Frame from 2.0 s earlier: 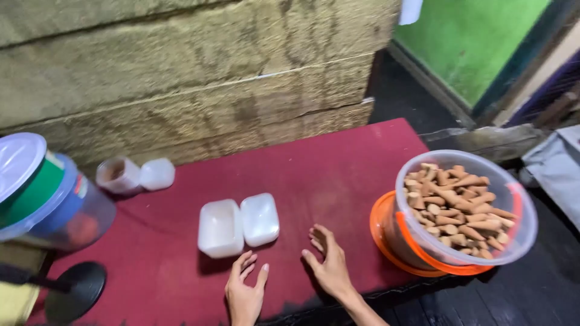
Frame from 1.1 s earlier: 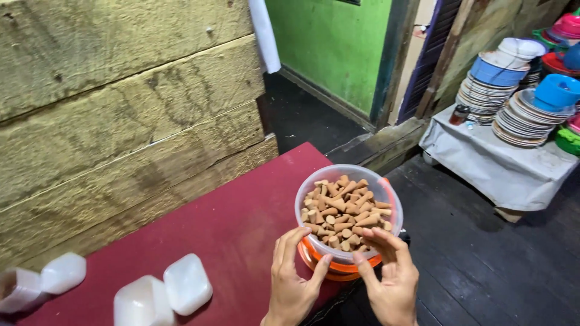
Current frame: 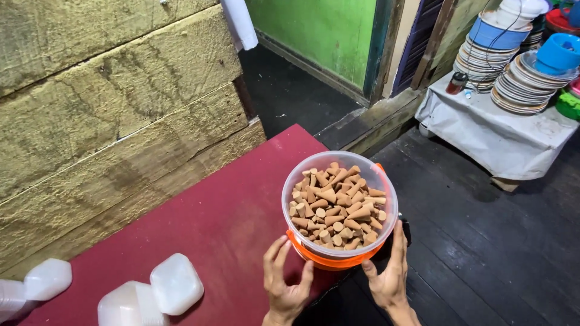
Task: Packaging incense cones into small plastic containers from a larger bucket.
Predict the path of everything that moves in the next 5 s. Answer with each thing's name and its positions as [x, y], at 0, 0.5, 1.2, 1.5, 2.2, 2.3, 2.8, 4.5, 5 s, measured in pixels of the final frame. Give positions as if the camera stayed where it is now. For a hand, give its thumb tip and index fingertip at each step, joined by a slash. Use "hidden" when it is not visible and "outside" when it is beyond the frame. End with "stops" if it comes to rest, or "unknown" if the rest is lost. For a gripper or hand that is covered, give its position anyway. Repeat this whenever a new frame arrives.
clear bucket of incense cones with orange handle and lid: [339, 210] [340, 213] [324, 200] [320, 194] [309, 183] [307, 181] [292, 170] stops
left hand: [310, 261]/[288, 242] [323, 273]/[302, 241] [315, 259]/[290, 225] [312, 257]/[282, 223] [324, 266]/[279, 216] [324, 266]/[278, 215] [313, 247]/[265, 211] [228, 301]/[255, 271] [253, 215]/[243, 203]
right hand: [365, 261]/[401, 224] [344, 267]/[371, 233] [331, 251]/[359, 219] [317, 251]/[355, 214] [306, 240]/[342, 199] [304, 237]/[339, 197] [288, 223]/[323, 185] [288, 228]/[320, 188] [295, 222]/[320, 186]

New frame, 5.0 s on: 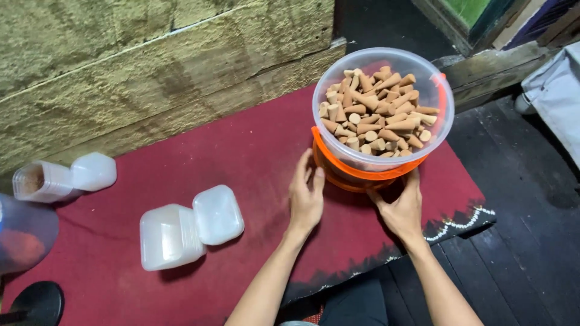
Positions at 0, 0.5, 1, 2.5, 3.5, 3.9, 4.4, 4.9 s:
brown incense cone: hidden hidden hidden [402, 124] [339, 174] [271, 219] [206, 245] [175, 245]
left hand: [320, 171]/[309, 150] [340, 186]/[326, 159] [351, 147]/[343, 136] [394, 131]/[393, 118] [332, 178]/[335, 164] [244, 238]/[243, 227] [163, 276]/[144, 278] [138, 263]/[131, 254]
right hand: [364, 189]/[409, 155] [367, 189]/[410, 155] [462, 149]/[469, 136] [410, 133]/[409, 121] [347, 180]/[342, 162] [274, 225]/[268, 215] [209, 251]/[205, 242] [173, 253]/[174, 239]

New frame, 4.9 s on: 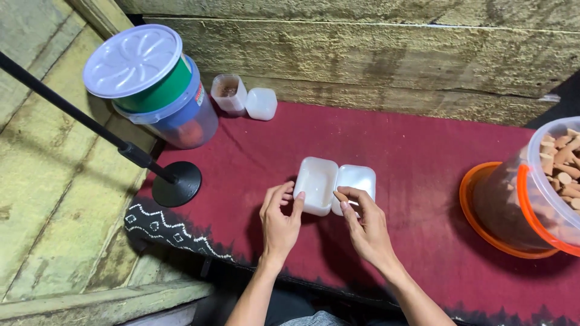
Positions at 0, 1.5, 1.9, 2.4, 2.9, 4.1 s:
stack of translucent plastic containers: [315, 186] [281, 184] stops
brown incense cone: [341, 197] [293, 205] [292, 205] [292, 207] [289, 207] [298, 209]
left hand: [301, 194]/[293, 183] [263, 198]/[257, 185] [262, 201]/[253, 187] stops
right hand: [343, 202]/[338, 191] [295, 211]/[292, 200] [294, 212]/[291, 199] [294, 214]/[291, 201] [289, 214]/[288, 203] [299, 217]/[296, 203]

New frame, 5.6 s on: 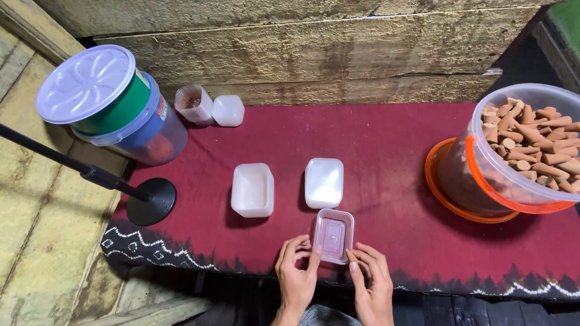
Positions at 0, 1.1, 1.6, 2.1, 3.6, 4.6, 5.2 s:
stack of translucent plastic containers: [253, 189] [253, 189] [228, 188] [205, 186] [210, 176] stops
stack of white plastic lids: [324, 182] [306, 184] [277, 187] [253, 188] [250, 182] stops
brown incense cone: [352, 256] [325, 180] [294, 182] [268, 183] [260, 179] [341, 228] [350, 232]
left hand: [317, 247]/[310, 237] [295, 199]/[285, 183] [266, 203]/[256, 188] [245, 205]/[231, 188] [224, 207]/[192, 192] [339, 268]/[308, 213] [344, 265]/[318, 209]
right hand: [353, 263]/[349, 250] [329, 184]/[324, 185] [298, 185]/[294, 187] [271, 185]/[269, 188] [259, 184]/[261, 182] [344, 234]/[340, 225] [353, 239]/[350, 229]

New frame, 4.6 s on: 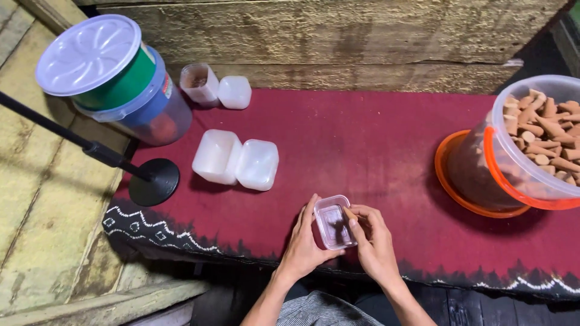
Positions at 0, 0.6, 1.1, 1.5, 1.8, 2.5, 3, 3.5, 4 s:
single clear plastic container: [334, 222] [342, 222] [341, 221] [326, 229] [314, 234] [265, 255] [268, 262] [274, 278] [273, 280]
brown incense cone: [349, 214] [357, 217] [357, 219] [341, 226] [324, 231] [270, 253] [270, 260] [268, 267] hidden
left hand: [344, 253]/[315, 197] [350, 250]/[325, 194] [347, 254]/[324, 196] [333, 265]/[305, 206] [321, 277]/[290, 216] [274, 295]/[231, 243] [276, 301]/[235, 250] [279, 313]/[246, 263] [285, 318]/[251, 268]
right hand: [352, 220]/[348, 211] [360, 224]/[357, 215] [359, 226]/[355, 217] [343, 235]/[341, 225] [326, 239]/[326, 229] [273, 260]/[270, 248] [272, 269]/[268, 254] [269, 272]/[270, 261] [268, 271]/[268, 261]

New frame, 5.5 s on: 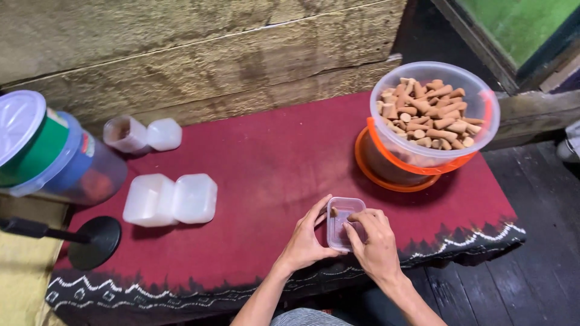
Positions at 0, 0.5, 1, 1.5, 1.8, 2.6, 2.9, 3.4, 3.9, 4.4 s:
single clear plastic container: [344, 223] [355, 218] [357, 218] [369, 193] [382, 177] [399, 170] [393, 172] [342, 188] [297, 215] [290, 218]
brown incense cone: [333, 213] [346, 208] [347, 207] [356, 180] [367, 164] [383, 156] [377, 158] [327, 176] [286, 206] [280, 210]
brown incense cone: hidden hidden hidden hidden hidden [442, 125] [435, 129] [382, 158] [314, 203] [304, 215]
left hand: [346, 253]/[331, 196] [356, 248]/[343, 192] [358, 248]/[345, 192] [369, 227]/[353, 160] [380, 213]/[362, 140] [396, 205]/[381, 131] [390, 207]/[372, 134] [344, 223]/[321, 155] [303, 245]/[280, 189] [299, 250]/[271, 193]
right hand: [347, 225]/[350, 218] [357, 220]/[360, 216] [356, 221]/[361, 216] [388, 194]/[391, 188] [433, 154]/[442, 148] [436, 132]/[436, 130] [443, 132]/[437, 129] [386, 167]/[385, 158] [318, 207]/[315, 202] [307, 218]/[304, 215]

